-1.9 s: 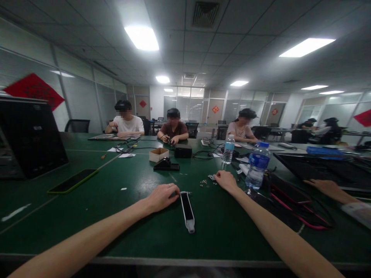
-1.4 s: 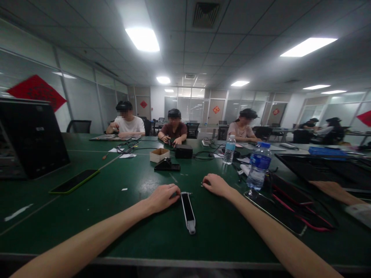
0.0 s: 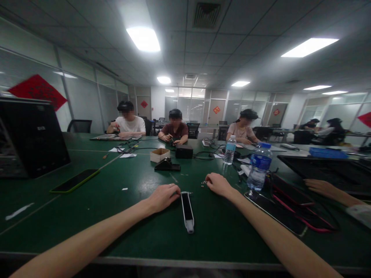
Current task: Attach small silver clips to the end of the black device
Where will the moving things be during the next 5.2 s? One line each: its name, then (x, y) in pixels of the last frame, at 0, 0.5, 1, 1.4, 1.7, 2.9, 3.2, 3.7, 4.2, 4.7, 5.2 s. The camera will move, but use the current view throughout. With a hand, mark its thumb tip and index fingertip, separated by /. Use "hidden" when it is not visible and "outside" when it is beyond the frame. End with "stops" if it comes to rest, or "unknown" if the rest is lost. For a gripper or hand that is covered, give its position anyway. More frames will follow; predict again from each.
right hand: (208, 182)/(207, 183) (203, 180)/(201, 181) (190, 191)/(187, 191) (193, 190)/(191, 190) (194, 193)/(191, 193) (192, 196)/(190, 194) (190, 196)/(188, 194) (190, 196)/(189, 195) stops

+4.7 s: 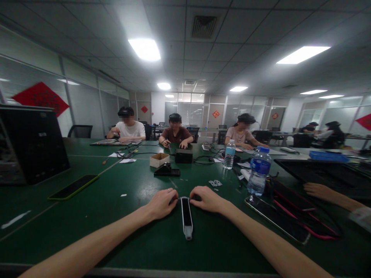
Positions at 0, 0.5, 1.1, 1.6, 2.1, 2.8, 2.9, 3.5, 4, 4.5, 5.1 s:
right hand: (191, 202)/(190, 201) (191, 202)/(190, 201) (192, 202)/(191, 201) (190, 202)/(190, 200) (205, 188)/(202, 189) (209, 190)/(207, 191) (209, 189)/(208, 191) (197, 196)/(196, 197) (195, 200)/(192, 201) (192, 201)/(190, 201) (190, 203)/(189, 201)

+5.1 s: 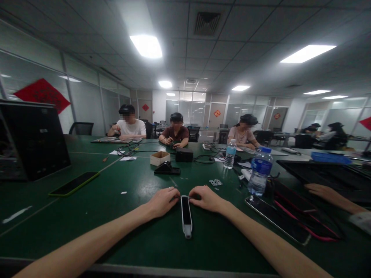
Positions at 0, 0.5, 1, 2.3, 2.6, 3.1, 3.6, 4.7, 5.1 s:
right hand: (190, 201)/(189, 199) (190, 201)/(189, 199) (190, 201)/(189, 199) (192, 202)/(191, 199) (196, 196)/(194, 196) (191, 197)/(190, 197) (210, 187)/(207, 186) (207, 185)/(204, 186) (207, 182)/(206, 184)

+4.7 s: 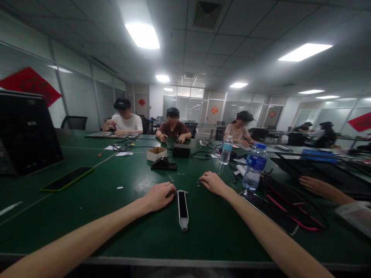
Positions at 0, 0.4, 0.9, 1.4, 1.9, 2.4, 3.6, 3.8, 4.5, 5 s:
right hand: (203, 181)/(200, 181) (203, 177)/(202, 179) (189, 184)/(188, 186) (192, 190)/(188, 191) (191, 194)/(188, 193) (189, 194)/(184, 194) (189, 194)/(188, 193) (188, 193)/(187, 194) (186, 193)/(185, 193) (185, 189)/(184, 190)

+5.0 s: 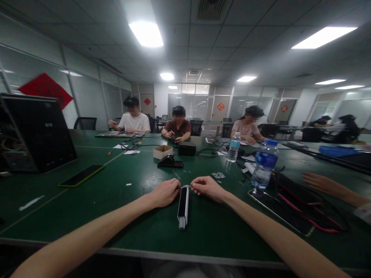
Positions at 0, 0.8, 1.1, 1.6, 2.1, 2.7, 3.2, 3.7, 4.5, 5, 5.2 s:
right hand: (191, 186)/(191, 187) (192, 190)/(190, 191) (193, 194)/(192, 191) (191, 194)/(191, 191) (192, 193)/(192, 191) (192, 193)/(192, 190) (191, 194)/(191, 191) (215, 174)/(212, 175) (212, 180)/(212, 181) (199, 178)/(199, 181) (187, 187)/(187, 190)

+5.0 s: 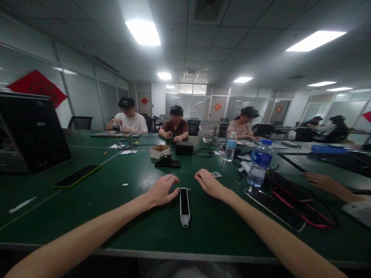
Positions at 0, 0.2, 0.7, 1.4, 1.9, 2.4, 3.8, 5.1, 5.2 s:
right hand: (196, 177)/(196, 180) (184, 186)/(184, 189) (183, 189)/(181, 188) (194, 184)/(191, 185) (193, 189)/(189, 189) (191, 192)/(190, 190) (189, 192)/(187, 187) (209, 172)/(205, 169) (211, 172)/(208, 171)

